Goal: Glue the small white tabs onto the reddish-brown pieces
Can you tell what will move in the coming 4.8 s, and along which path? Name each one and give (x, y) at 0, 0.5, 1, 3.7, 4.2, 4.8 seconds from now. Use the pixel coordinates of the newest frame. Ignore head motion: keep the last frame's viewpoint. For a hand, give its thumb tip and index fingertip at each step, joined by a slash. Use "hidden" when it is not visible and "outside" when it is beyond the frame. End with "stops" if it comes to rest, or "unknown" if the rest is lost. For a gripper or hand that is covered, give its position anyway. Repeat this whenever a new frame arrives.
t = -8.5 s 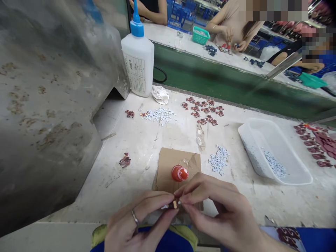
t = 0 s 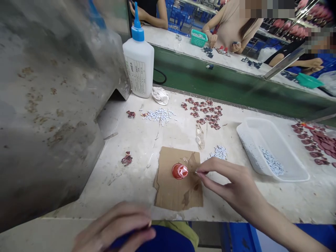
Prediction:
reddish-brown piece: hidden (157, 199) (173, 204) (186, 115) stops
small white tab: (196, 172) (186, 170) (187, 188) hidden hidden hidden
small white tab: hidden hidden hidden (220, 170) (217, 171) (206, 177)
right hand: (203, 174)/(200, 177) (194, 172)/(186, 174) (195, 188)/(193, 193) (226, 174)/(224, 173) (224, 178)/(219, 174) (212, 178)/(209, 180)

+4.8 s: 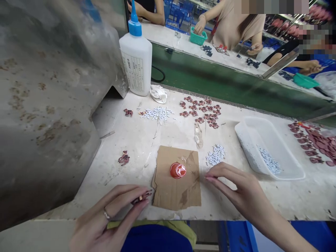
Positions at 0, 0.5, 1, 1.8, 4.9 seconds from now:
reddish-brown piece: (139, 200) (149, 202) (163, 203) (171, 205) (188, 121)
small white tab: (205, 176) (185, 170) (186, 171) (175, 202) hidden
left hand: (143, 200)/(147, 194) (148, 204)/(153, 197) (161, 203)/(166, 197) (170, 207)/(174, 202) unknown
right hand: (210, 178)/(207, 180) (193, 172)/(187, 175) (195, 173)/(189, 175) (185, 209)/(174, 207) (204, 174)/(202, 177)

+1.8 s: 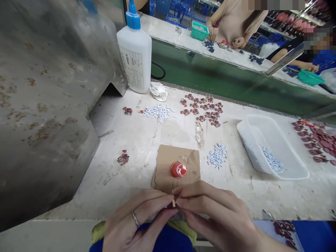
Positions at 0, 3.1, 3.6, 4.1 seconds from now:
reddish-brown piece: (171, 204) (189, 119) stops
small white tab: hidden (200, 172) (186, 169) (187, 170)
right hand: (185, 211)/(174, 208) (206, 174)/(204, 177) (194, 173)/(187, 174) (197, 174)/(191, 176)

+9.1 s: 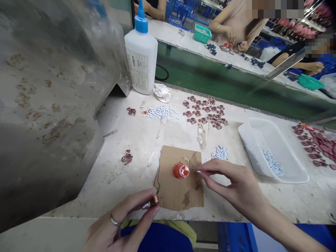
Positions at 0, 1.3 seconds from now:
reddish-brown piece: (152, 202) (168, 199)
small white tab: (198, 172) (191, 179)
left hand: (152, 204)/(151, 194) (165, 201)/(170, 196)
right hand: (204, 173)/(199, 172) (199, 182)/(193, 185)

